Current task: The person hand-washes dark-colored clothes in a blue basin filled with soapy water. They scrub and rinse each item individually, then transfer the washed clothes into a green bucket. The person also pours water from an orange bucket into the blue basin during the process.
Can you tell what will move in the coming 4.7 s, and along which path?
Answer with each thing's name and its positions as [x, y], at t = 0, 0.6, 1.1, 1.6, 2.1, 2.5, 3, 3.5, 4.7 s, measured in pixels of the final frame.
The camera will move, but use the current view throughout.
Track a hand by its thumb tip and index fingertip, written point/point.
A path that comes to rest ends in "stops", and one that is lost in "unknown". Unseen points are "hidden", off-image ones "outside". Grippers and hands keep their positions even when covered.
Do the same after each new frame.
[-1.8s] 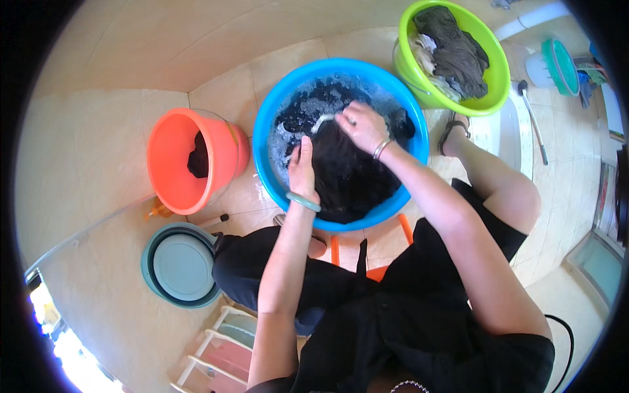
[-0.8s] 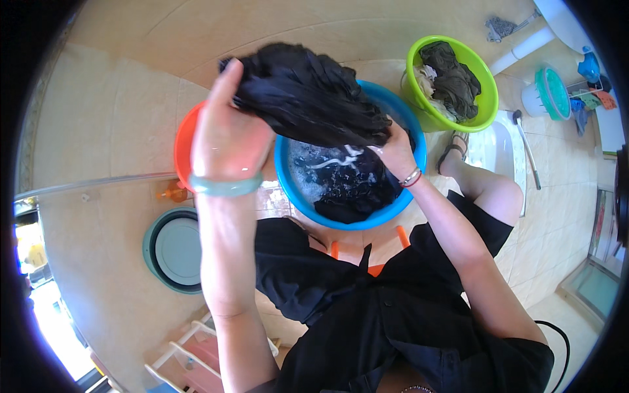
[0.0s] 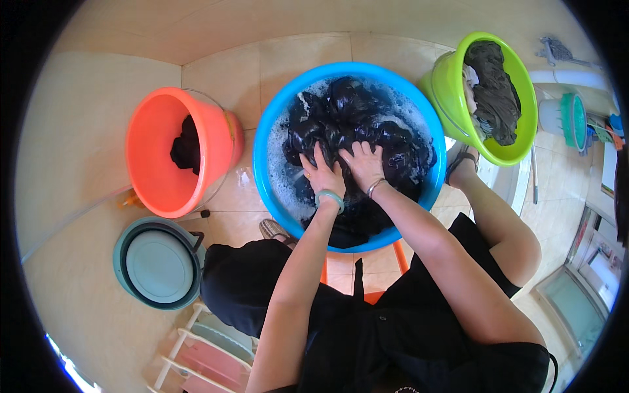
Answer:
black garment with white trim: [349, 128] [353, 129] [362, 154] [406, 252] [397, 198] [436, 238] [369, 167] [407, 190] [355, 172]
left hand: [338, 164]/[315, 141] [340, 156]/[336, 155] [317, 149]/[313, 154] [317, 152]/[376, 139] [339, 186]/[332, 179] [393, 283]/[346, 140] [390, 183]/[390, 142] [406, 197]/[434, 170] [414, 178]/[379, 159]
right hand: [353, 161]/[343, 151] [351, 153]/[344, 136] [387, 172]/[398, 142] [441, 380]/[466, 353] [473, 240]/[482, 175] [525, 207]/[527, 152] [442, 169]/[444, 28] [495, 136]/[404, 108] [353, 115]/[363, 107]

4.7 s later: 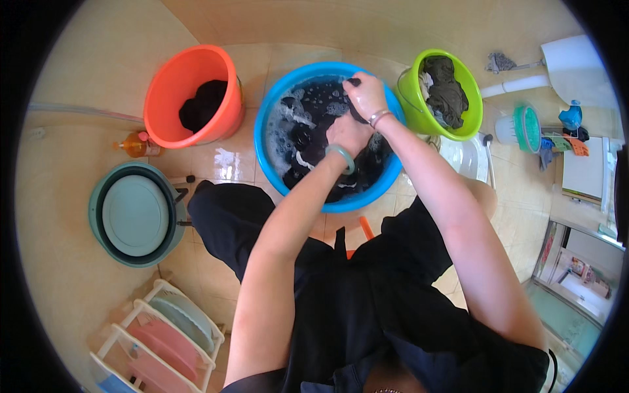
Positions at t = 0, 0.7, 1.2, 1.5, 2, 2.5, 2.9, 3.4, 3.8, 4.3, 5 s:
black garment with white trim: [339, 123] [359, 134] [341, 155] [347, 163] [316, 157] [316, 164] [326, 168] stops
left hand: [382, 125]/[356, 118] [338, 107]/[354, 112] [336, 147]/[360, 142] [350, 154]/[359, 162] [323, 133]/[332, 139] [335, 142]/[338, 134] [347, 150]/[355, 142] [336, 150]/[344, 144] [332, 146]/[337, 139] [333, 147]/[343, 140] [329, 162]/[340, 159]
right hand: [343, 80]/[349, 80] [421, 128]/[396, 130] [371, 116]/[342, 111] [345, 123]/[344, 128] [340, 139]/[352, 127] [377, 134]/[369, 128] [400, 110]/[369, 100] [344, 122]/[349, 115] [349, 117]/[348, 109] [339, 119]/[336, 108] [333, 124]/[327, 112]

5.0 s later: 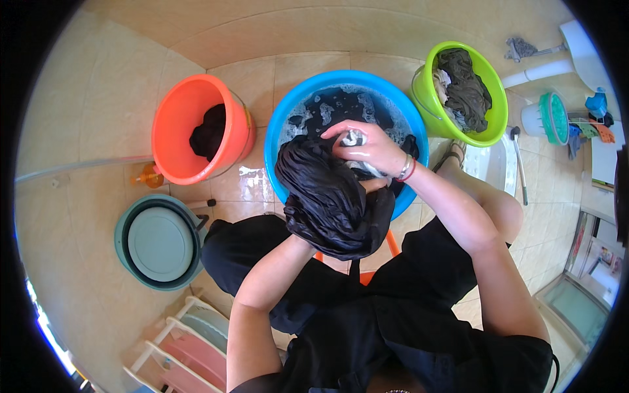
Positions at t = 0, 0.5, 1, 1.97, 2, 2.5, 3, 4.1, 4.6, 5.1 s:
black garment with white trim: [334, 196] [341, 188] [392, 121] [459, 93] stops
dark navy bra: [410, 147] [410, 147] [410, 147] [410, 147] [410, 147] [406, 164] [380, 147] [348, 131] [341, 129] [351, 137]
left hand: [342, 187]/[355, 180] [355, 178]/[364, 173] [414, 109]/[397, 94] [441, 109]/[452, 83] [441, 107]/[454, 85] [353, 202]/[357, 177] [358, 159]/[364, 147] [337, 116]/[350, 117] [332, 127]/[344, 126] [328, 135]/[323, 140]
right hand: [337, 154]/[329, 140] [327, 137]/[336, 141] [382, 114]/[392, 64] [457, 110]/[470, 94] [460, 108]/[472, 92] [395, 180]/[393, 177] [391, 130]/[392, 133] [338, 165]/[342, 157] [323, 141]/[334, 145] [366, 124]/[373, 133]

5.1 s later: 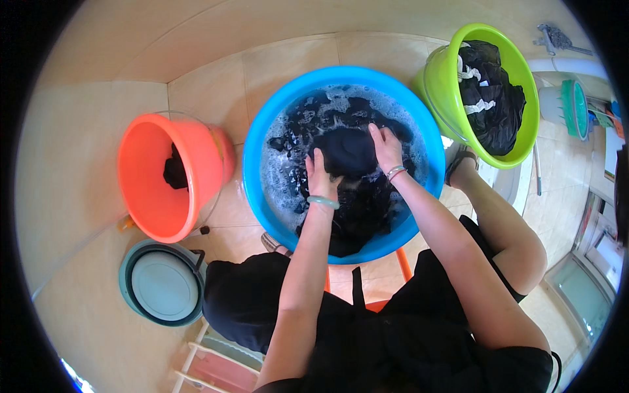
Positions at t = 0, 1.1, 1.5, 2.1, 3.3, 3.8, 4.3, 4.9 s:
dark navy bra: [346, 152] [328, 199] [355, 177] [341, 149] [362, 238] [354, 217] [345, 197] [442, 142]
left hand: [317, 151]/[312, 152] [323, 157]/[328, 138] [326, 146]/[335, 147] [336, 153]/[312, 149] [358, 197]/[390, 194] [392, 211]/[387, 201] [376, 194]/[360, 182] [461, 166]/[435, 111]
right hand: [364, 131]/[373, 138] [305, 203]/[322, 205] [359, 142]/[363, 150] [352, 150]/[363, 139] [382, 171]/[356, 148] [329, 176]/[318, 170] [316, 160]/[325, 172] [450, 122]/[455, 84]

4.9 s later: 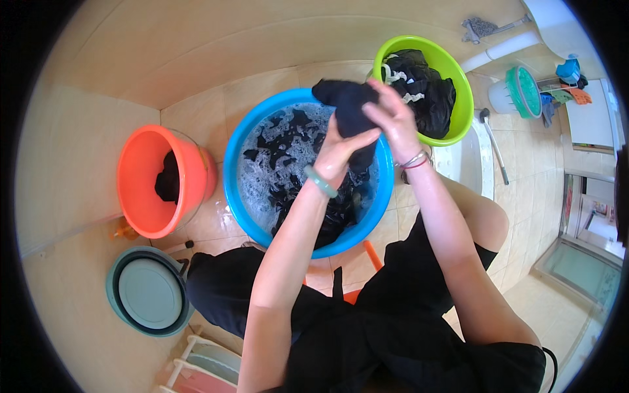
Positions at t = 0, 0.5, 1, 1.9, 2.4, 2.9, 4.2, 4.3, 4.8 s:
dark navy bra: [352, 110] [402, 69] [392, 69] stops
large black garment: [332, 214] [332, 214] [332, 214] [311, 171] [315, 190] [358, 147] [303, 187] [282, 185] [291, 186]
small pale yellow cloth: hidden hidden hidden hidden [317, 152] hidden [347, 142] [358, 144] [354, 166]
left hand: [380, 132]/[360, 103] [403, 123]/[404, 100] [320, 199]/[298, 171] [309, 180]/[288, 168] [301, 188]/[295, 169] [327, 190]/[305, 145] [286, 173]/[272, 165] [342, 192]/[347, 164] [319, 211]/[323, 209]
right hand: [372, 107]/[375, 82] [404, 88]/[415, 75] [325, 178]/[311, 145] [333, 153]/[341, 153] [348, 170]/[361, 173] [507, 79]/[460, 34] [358, 147]/[359, 147] [371, 150]/[368, 151] [358, 191]/[352, 178]

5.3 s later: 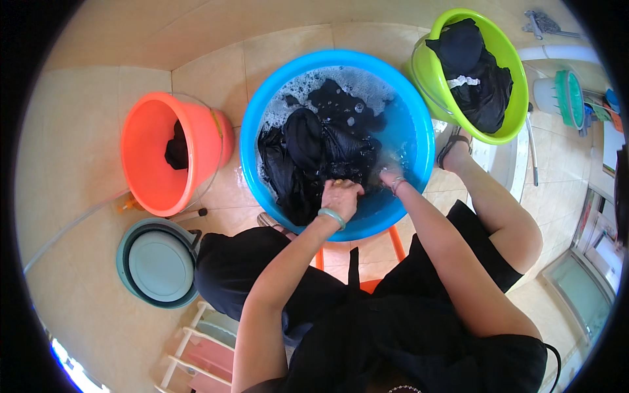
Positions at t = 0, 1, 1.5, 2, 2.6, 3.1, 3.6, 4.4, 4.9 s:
large black garment: [313, 157] [322, 212] stops
small pale yellow cloth: [387, 160] [337, 149] [329, 148] [340, 147] [326, 155] [314, 153] [317, 123] [344, 158] [389, 126]
left hand: [355, 195]/[359, 195] [328, 144]/[335, 144] [313, 139]/[325, 151] [328, 150]/[332, 147] [309, 136]/[321, 136] [302, 134]/[304, 117] [269, 103]/[280, 67] [322, 172]/[295, 152] [385, 151]/[362, 118]
right hand: [378, 172]/[372, 163] [353, 147]/[345, 139] [310, 164]/[323, 167] [363, 148]/[358, 140] [346, 139]/[343, 127] [344, 131]/[318, 136] [378, 106]/[331, 92] [346, 116]/[332, 124] [407, 97]/[403, 109]

